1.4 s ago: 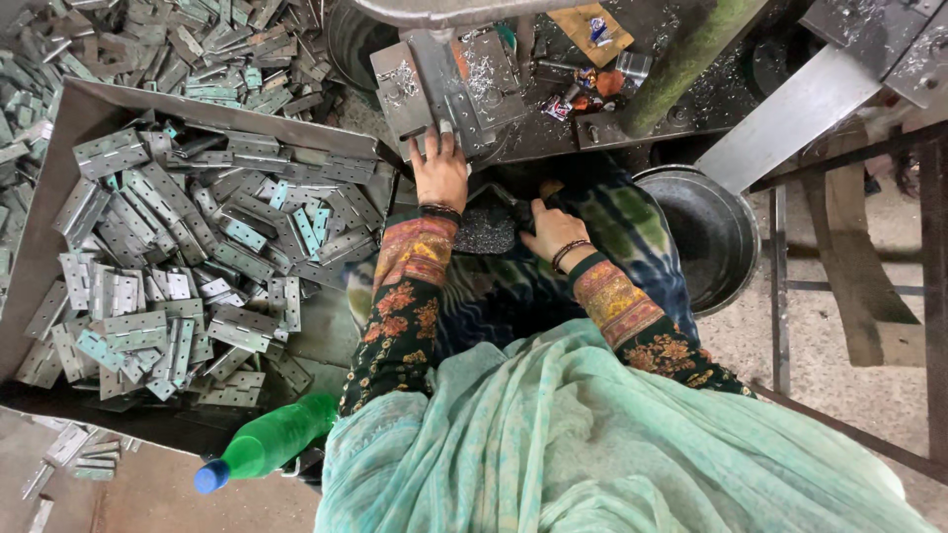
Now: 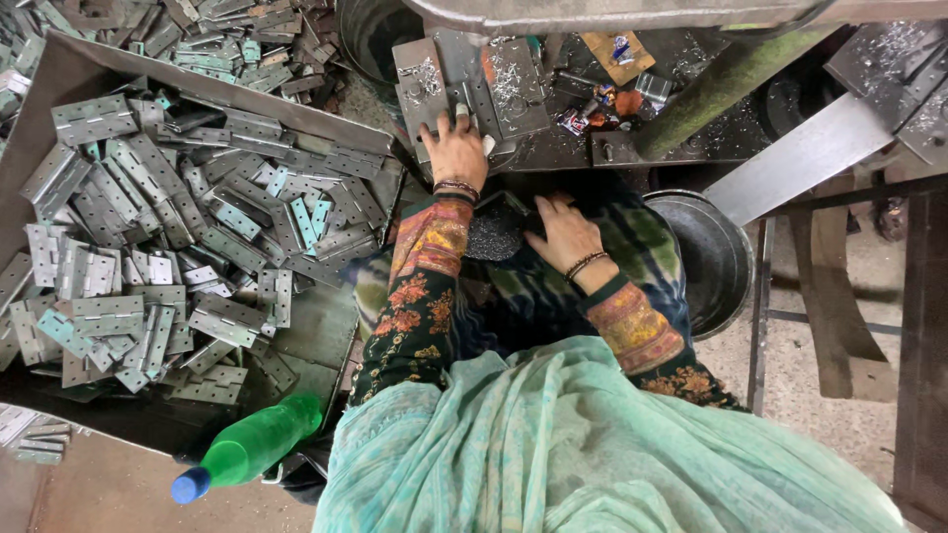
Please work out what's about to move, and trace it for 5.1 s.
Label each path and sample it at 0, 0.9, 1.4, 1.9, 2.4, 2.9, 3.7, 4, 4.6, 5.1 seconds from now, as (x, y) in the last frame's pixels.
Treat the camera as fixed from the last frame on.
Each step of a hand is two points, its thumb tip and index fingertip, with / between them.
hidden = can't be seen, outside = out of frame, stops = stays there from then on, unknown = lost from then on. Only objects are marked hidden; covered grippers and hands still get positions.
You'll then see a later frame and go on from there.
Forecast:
metal crank lever with black grip: (530, 218) (533, 236) (538, 239) (540, 238) (536, 233) (534, 225) stops
long steel hinge: (471, 104) (469, 99) (471, 81) (468, 68) (467, 69) (452, 78) (455, 61) stops
left hand: (478, 143)/(469, 131) (473, 142)/(465, 129) (476, 126)/(468, 110) (467, 114)/(461, 101) (472, 120)/(465, 104) (439, 128)/(429, 103) (333, 235)/(336, 214) (344, 240)/(349, 216) (356, 195)/(316, 154) (446, 126)/(433, 102)
right hand: (531, 237)/(540, 197) (529, 250)/(546, 224) (533, 259)/(550, 229) (535, 255)/(552, 227) (536, 255)/(553, 227) (557, 250)/(548, 230) (569, 237)/(550, 219) (568, 239)/(547, 222) stops

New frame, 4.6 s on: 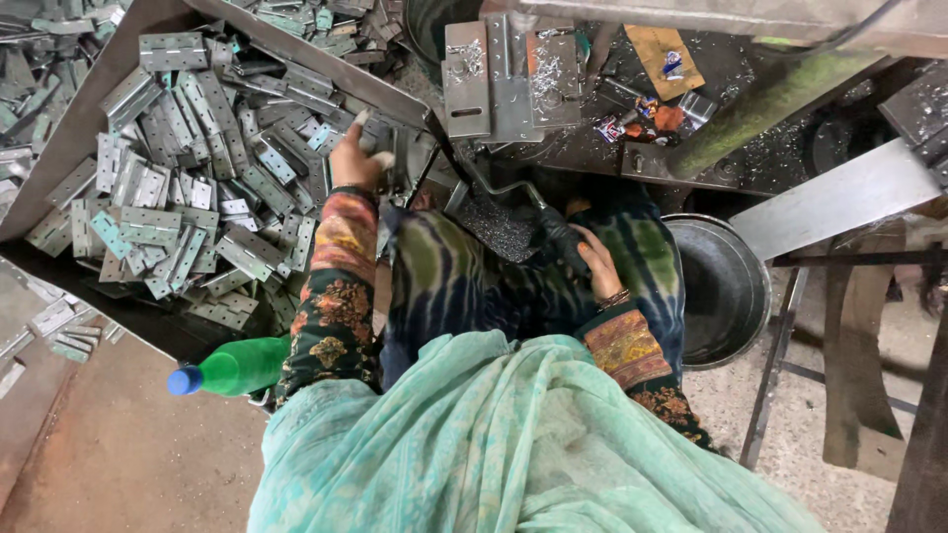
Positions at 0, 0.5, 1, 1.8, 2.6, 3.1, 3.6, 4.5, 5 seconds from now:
metal crank lever with black grip: (550, 222) (553, 219) (546, 215) (549, 229) (550, 225) (551, 216) (553, 232) (553, 220) (541, 202)
long steel hinge: (508, 49) (508, 49) (505, 61) (513, 76) (516, 63) (517, 60) (519, 57) (515, 101) (509, 115)
left hand: (392, 162)/(364, 118) (489, 112)/(481, 87) (504, 133)/(498, 129) (512, 122)/(507, 111) (505, 93)/(504, 80) (508, 99)/(508, 85) (508, 101)/(509, 83) (507, 152)/(508, 133) (503, 145)/(505, 128)
right hand: (583, 246)/(569, 228) (580, 246)/(569, 228) (545, 239)/(562, 211) (545, 249)/(565, 213) (543, 245)/(562, 210) (549, 241)/(566, 207) (546, 247)/(564, 216) (550, 245)/(567, 210) (545, 212)/(568, 186)

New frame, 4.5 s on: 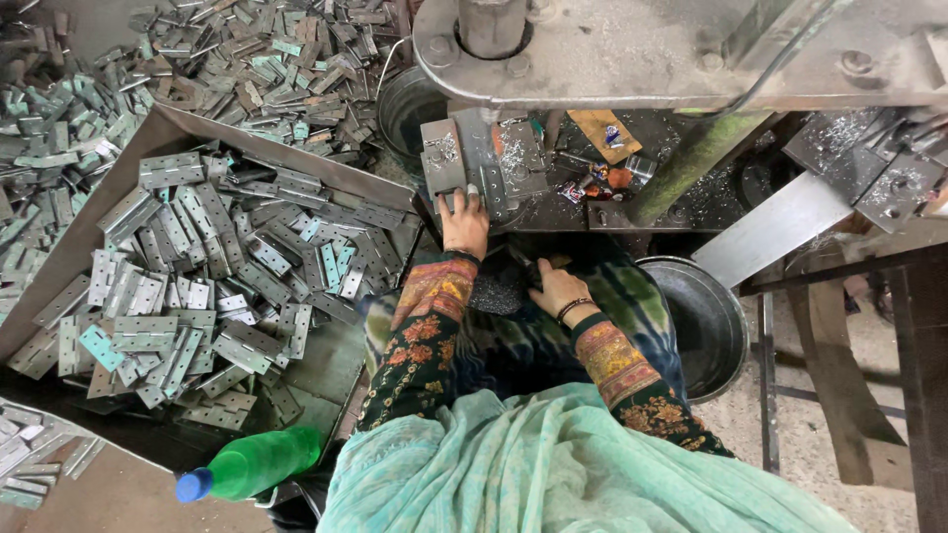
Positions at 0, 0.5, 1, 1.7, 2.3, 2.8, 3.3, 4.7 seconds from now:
metal crank lever with black grip: (532, 269) (519, 255) (527, 271) (514, 248) (535, 279) (536, 279) (535, 281) (519, 272)
long steel hinge: (481, 175) (478, 186) (515, 186) (476, 177) (477, 163) (478, 154) (480, 151) (450, 132)
left hand: (481, 217)/(479, 202) (477, 211)/(477, 197) (469, 204)/(469, 177) (490, 208)/(477, 197) (477, 199)/(475, 188) (474, 182)/(473, 172) (483, 186)/(479, 175) (346, 314)/(321, 308)
right hand: (532, 293)/(543, 260) (523, 265)/(539, 240) (538, 197)/(549, 185) (516, 258)/(515, 227) (536, 299)/(548, 266) (535, 300)/(549, 269) (534, 300)/(550, 269) (544, 282)/(533, 271)

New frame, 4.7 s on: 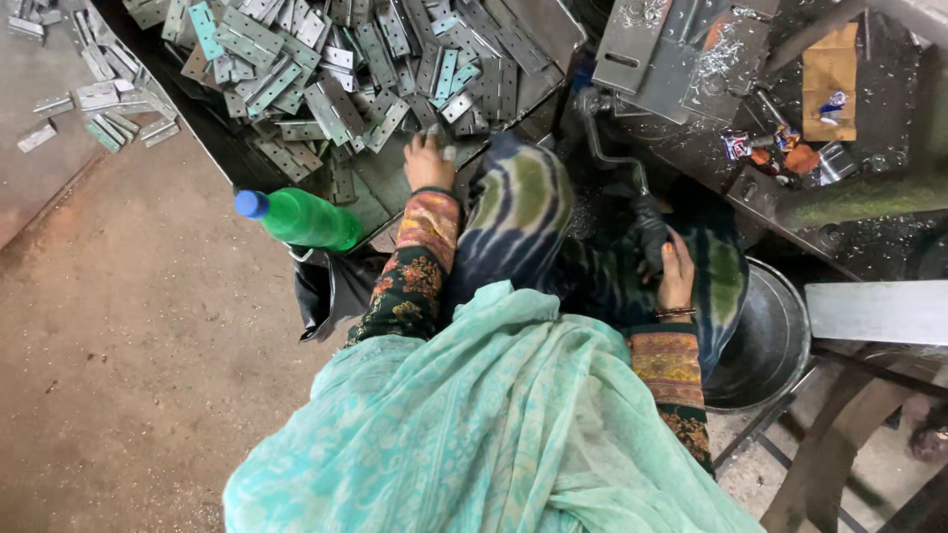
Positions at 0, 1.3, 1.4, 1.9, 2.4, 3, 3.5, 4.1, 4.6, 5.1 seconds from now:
long steel hinge: (687, 22) (687, 22) (687, 22) (687, 22) (687, 22) (687, 22) (687, 22) (686, 37) (682, 43) (689, 28)
left hand: (453, 148)/(434, 127) (411, 185)/(385, 171) (409, 183)/(384, 168) (406, 183)/(383, 164) (396, 171)/(371, 156) (523, 82)/(536, 46) (652, 136)/(692, 117) (648, 97)/(646, 92) (641, 97)/(641, 94) (652, 89)/(652, 74)
right hand: (668, 242)/(660, 224) (667, 242)/(656, 224) (667, 241)/(657, 224) (665, 238)/(653, 221) (663, 236)/(652, 218) (664, 244)/(662, 229) (661, 253)/(659, 238) (627, 227)/(661, 199) (623, 232)/(659, 211) (623, 232)/(655, 215)

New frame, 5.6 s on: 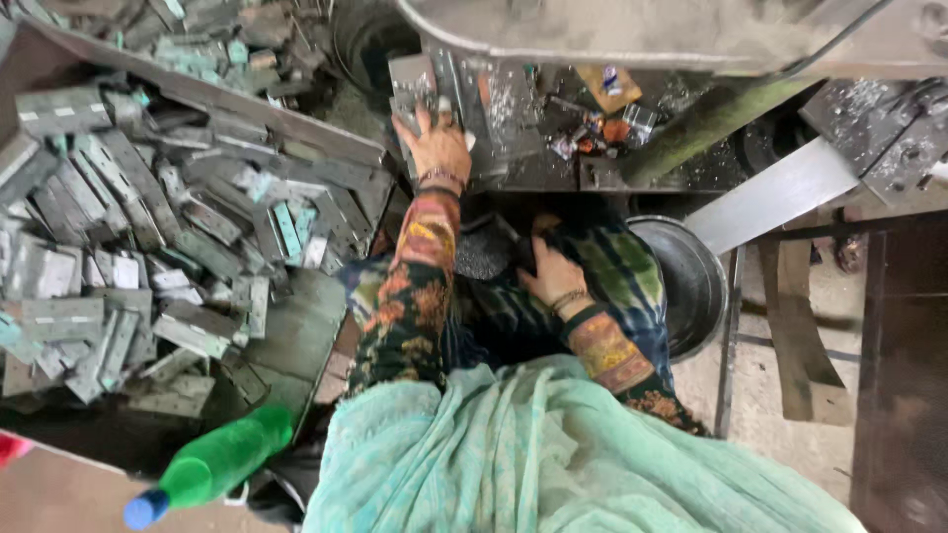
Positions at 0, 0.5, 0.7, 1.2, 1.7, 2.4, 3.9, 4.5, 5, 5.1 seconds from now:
long steel hinge: (459, 92) (456, 95) (456, 94) (456, 97) (467, 140) (477, 168) (463, 113) (455, 95) stops
left hand: (455, 133)/(449, 126) (454, 137)/(451, 125) (457, 133)/(452, 117) (456, 144)/(452, 128) (461, 184)/(458, 165) (465, 169)/(454, 159) (463, 151)/(457, 141) (455, 133)/(450, 119) (458, 149)/(451, 145) (460, 150)/(452, 144)
right hand: (522, 272)/(536, 239) (517, 269)/(534, 238) (520, 273)/(535, 240) (520, 269)/(536, 238) (520, 268)/(536, 239) (515, 219)/(531, 184) (526, 279)/(538, 238) stops

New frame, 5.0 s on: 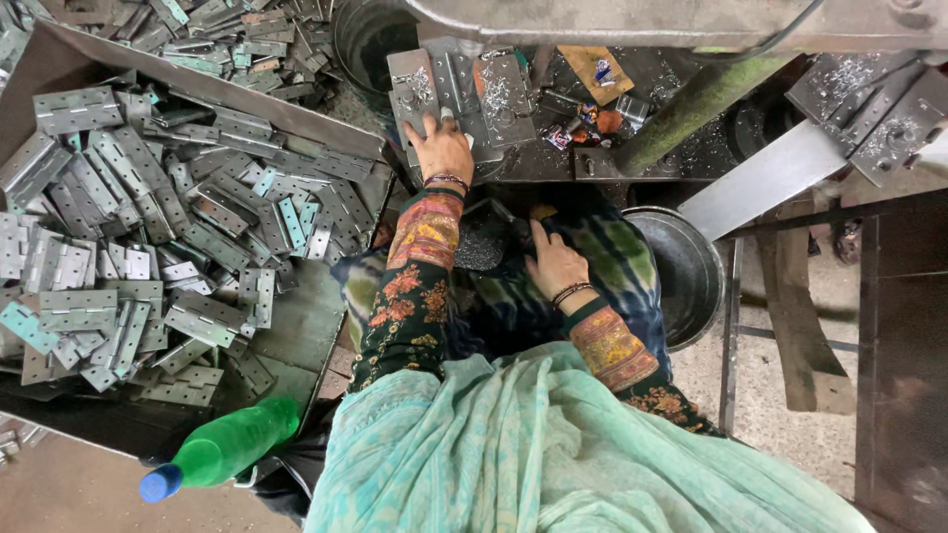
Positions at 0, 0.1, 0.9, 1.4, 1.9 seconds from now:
left hand: (461, 140)/(454, 136) (462, 141)/(455, 136) (468, 145)/(460, 133) (468, 131)/(461, 116) (472, 130)/(461, 110)
right hand: (529, 264)/(537, 225) (529, 270)/(538, 229) (539, 272)/(541, 230) stops

